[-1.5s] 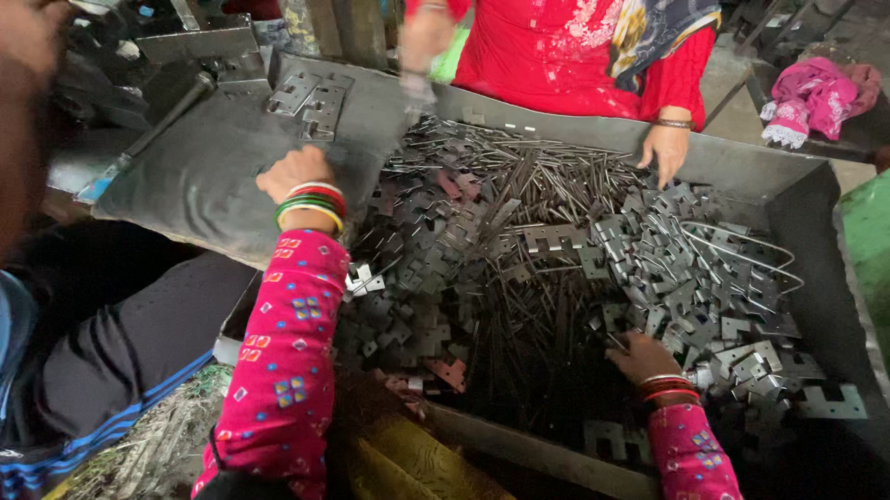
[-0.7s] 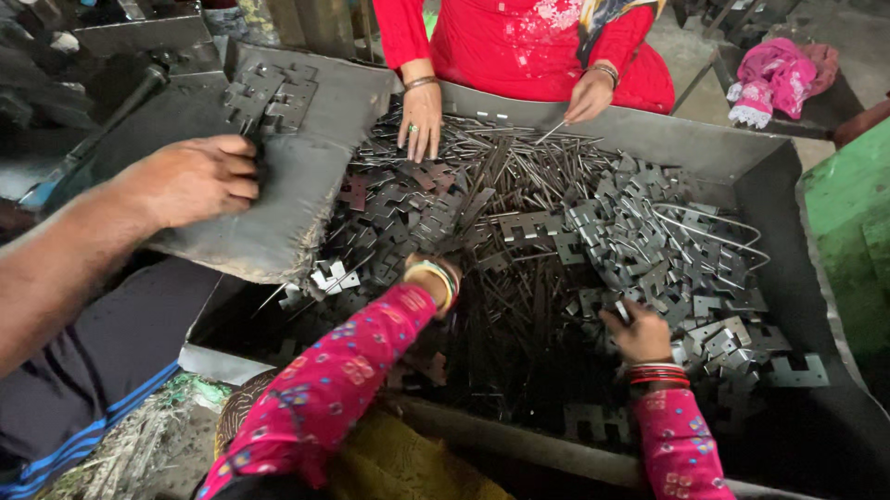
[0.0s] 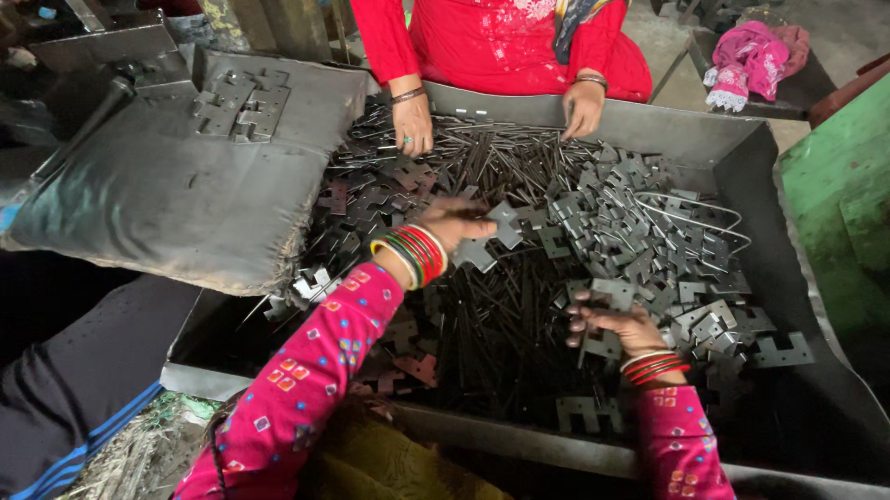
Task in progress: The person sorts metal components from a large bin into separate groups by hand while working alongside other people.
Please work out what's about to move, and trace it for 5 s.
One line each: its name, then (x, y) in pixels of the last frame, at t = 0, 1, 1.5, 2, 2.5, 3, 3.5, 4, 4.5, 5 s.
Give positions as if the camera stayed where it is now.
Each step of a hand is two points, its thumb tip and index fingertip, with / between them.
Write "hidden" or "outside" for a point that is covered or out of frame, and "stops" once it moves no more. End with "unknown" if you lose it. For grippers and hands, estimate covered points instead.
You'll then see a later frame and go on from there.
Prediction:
steel hinge: (488, 236) (309, 209) (211, 195) stops
steel hinge: hidden hidden hidden hidden hidden hidden (478, 205) (521, 292) (238, 130) (228, 196)
left hand: (494, 226)/(479, 205) (355, 164)/(355, 171) (332, 163)/(318, 146) (383, 299)/(380, 293) (412, 317)/(416, 309) (436, 282)/(431, 278) (453, 220)/(469, 196) (510, 304)/(509, 293) (217, 143)/(216, 147) (382, 250)/(378, 244)
right hand: (589, 315)/(579, 295) (580, 317)/(607, 315) (573, 315)/(597, 308) (723, 279)/(659, 276) (549, 358)/(551, 336) (553, 323)/(563, 317) (631, 292)/(622, 289) (564, 290)/(519, 294) (514, 325)/(515, 313) (505, 343)/(517, 326)

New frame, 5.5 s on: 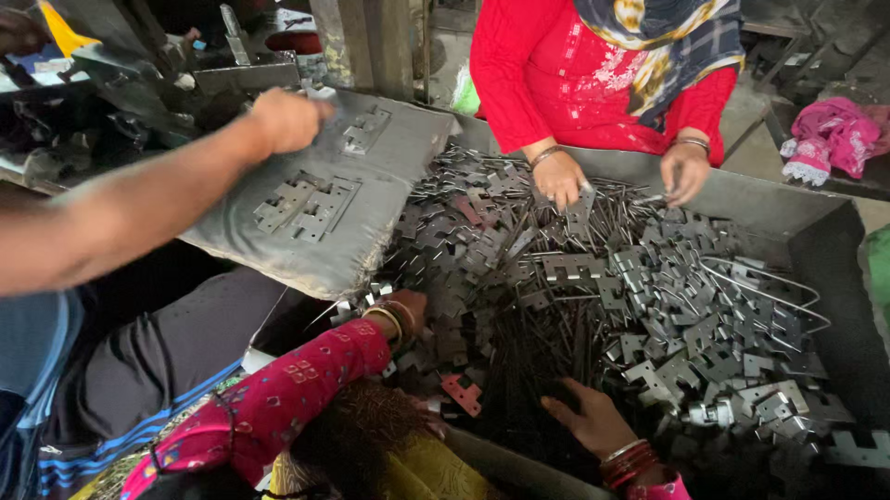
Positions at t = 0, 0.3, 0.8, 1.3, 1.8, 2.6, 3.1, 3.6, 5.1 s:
pair of hooked metal rods: hidden hidden hidden (521, 261) (591, 275) (788, 393) (724, 422) (609, 405) (604, 356)
left hand: (419, 316)/(415, 310) (400, 294)/(399, 289) (418, 294)/(413, 289) (538, 241)/(529, 245) (589, 336)/(564, 311) (754, 377)/(751, 357) (651, 385)/(681, 373) (543, 384)/(584, 368) (524, 374)/(553, 341)
right hand: (546, 401)/(563, 382) (550, 404)/(566, 385) (548, 406)/(564, 387) (532, 404)/(569, 349) (568, 364)/(575, 346) (659, 439)/(674, 452) (697, 466)/(703, 467) (712, 480)/(716, 483) (675, 444)/(681, 424)

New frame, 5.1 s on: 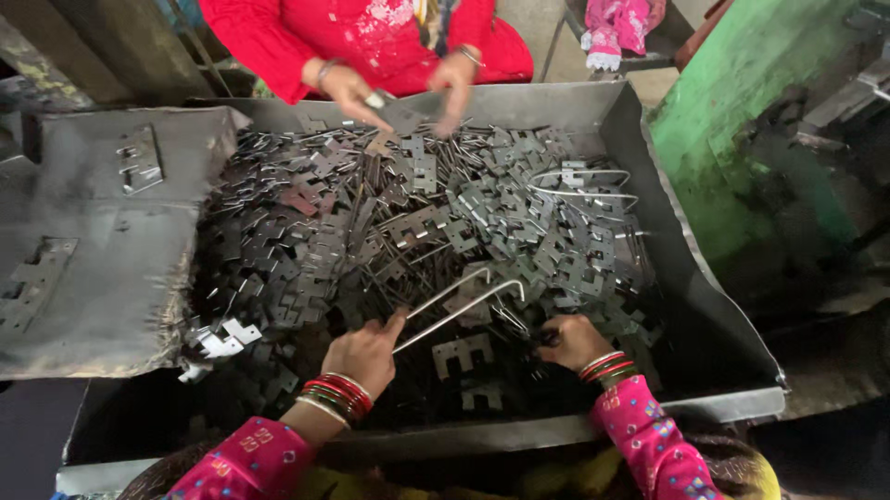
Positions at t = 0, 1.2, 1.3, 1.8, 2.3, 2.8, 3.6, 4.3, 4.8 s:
pair of hooked metal rods: (452, 306) (468, 296) (474, 297) (249, 259) (256, 306) (248, 298) (390, 342) (407, 355) (413, 347)
left hand: (384, 353)/(402, 309) (454, 328)/(462, 351) (452, 318)/(453, 345) (349, 309)/(343, 298) (350, 304)/(344, 301) (367, 310)/(360, 309) (271, 262)/(270, 254) (369, 257)/(360, 247) (372, 278)/(363, 268)
right hand: (539, 352)/(542, 332) (490, 333)/(480, 332) (483, 322)/(476, 321) (346, 318)/(335, 298) (352, 318)/(345, 293) (368, 319)/(359, 288) (439, 346)/(419, 305) (466, 377)/(442, 329) (454, 383)/(450, 340)

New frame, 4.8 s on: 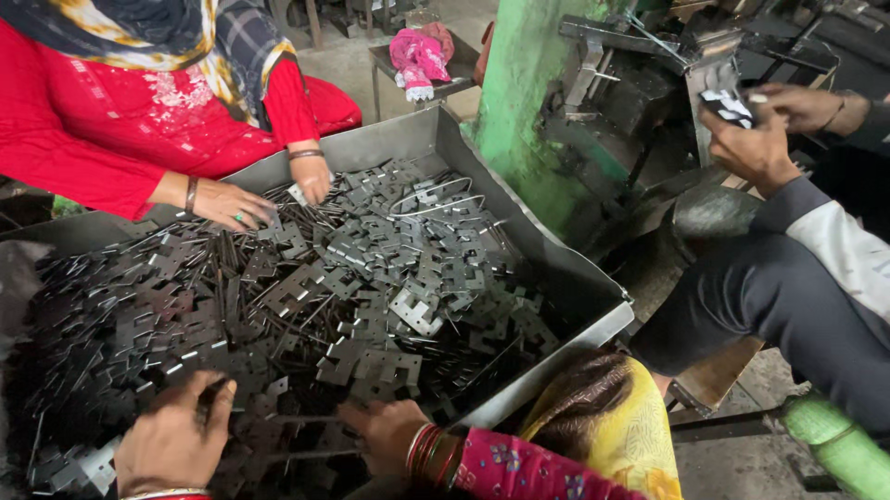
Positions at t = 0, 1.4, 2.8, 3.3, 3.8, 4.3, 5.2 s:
pair of hooked metal rods: (299, 437) hidden (453, 334) stops
steel hinge: hidden (397, 313) (322, 360) outside outside stops
left hand: (227, 386)/(214, 379) (284, 400)/(277, 395) (331, 386)/(297, 362) outside (298, 397)/(293, 400) (331, 425)/(325, 423) (266, 321)/(272, 318)
right hand: (363, 448)/(343, 408) (423, 323)/(423, 314) (331, 331)/(309, 359) (335, 394)/(333, 361) (331, 345)/(335, 338) (394, 297)/(382, 289) (408, 334)/(400, 325)

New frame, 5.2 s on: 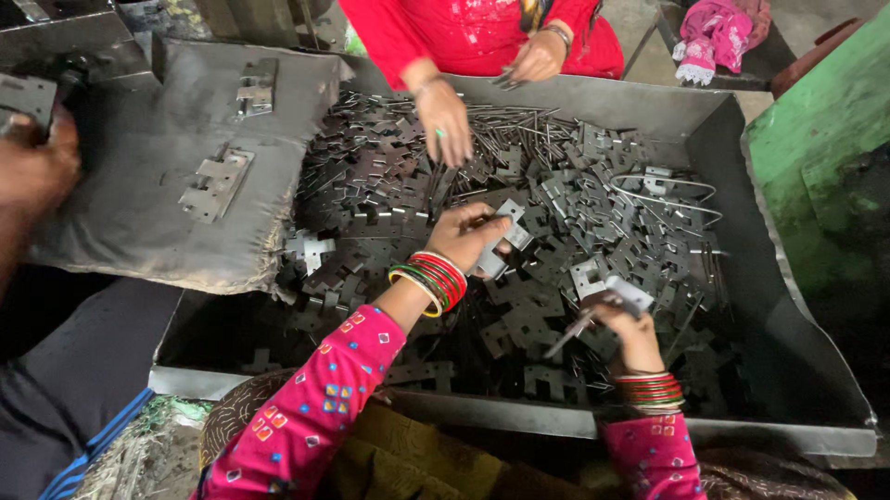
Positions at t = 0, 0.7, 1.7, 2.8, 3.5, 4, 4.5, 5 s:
steel hinge: (501, 237) hidden (156, 193) stops
steel hinge: hidden hidden hidden (510, 251) (519, 280) (363, 225) (224, 175) (224, 175)
notched steel hinge leaf: hidden hidden hidden hidden hidden hidden (575, 306) (599, 301)
left hand: (507, 224)/(508, 225) (400, 197)/(400, 200) (473, 297)/(472, 290) (515, 245)/(518, 250) (510, 293)/(513, 280) (238, 146)/(230, 142) (455, 295)/(452, 290) (443, 288)/(441, 279)
right hand: (606, 310)/(598, 297) (527, 317)/(553, 300) (604, 311)/(599, 294) (520, 344)/(523, 328) (545, 294)/(511, 289) (494, 362)/(491, 328) (580, 309)/(573, 300) (615, 289)/(596, 282)

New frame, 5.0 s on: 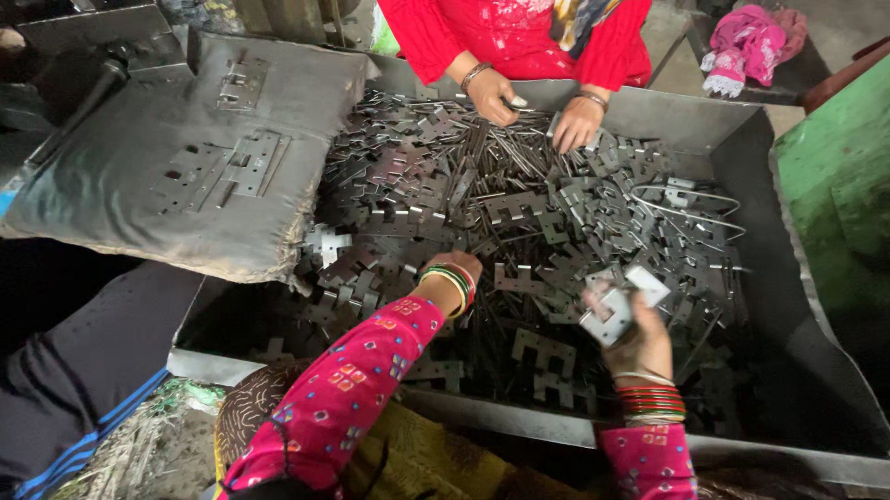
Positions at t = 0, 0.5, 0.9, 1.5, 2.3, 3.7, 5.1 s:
steel hinge: hidden (517, 224) (529, 203) (571, 296) hidden (192, 184) (192, 184)
left hand: (463, 284)/(461, 275) (497, 221)/(503, 206) (507, 215)/(521, 191) (574, 311)/(550, 284) (356, 134)/(359, 142) (473, 259)/(472, 262) (459, 213)/(462, 212)
right hand: (641, 293)/(621, 285) (506, 324)/(511, 314) (522, 309)/(534, 289) (594, 281)/(572, 277) (544, 352)/(558, 332) (514, 341)/(530, 331) (517, 298)/(526, 287)

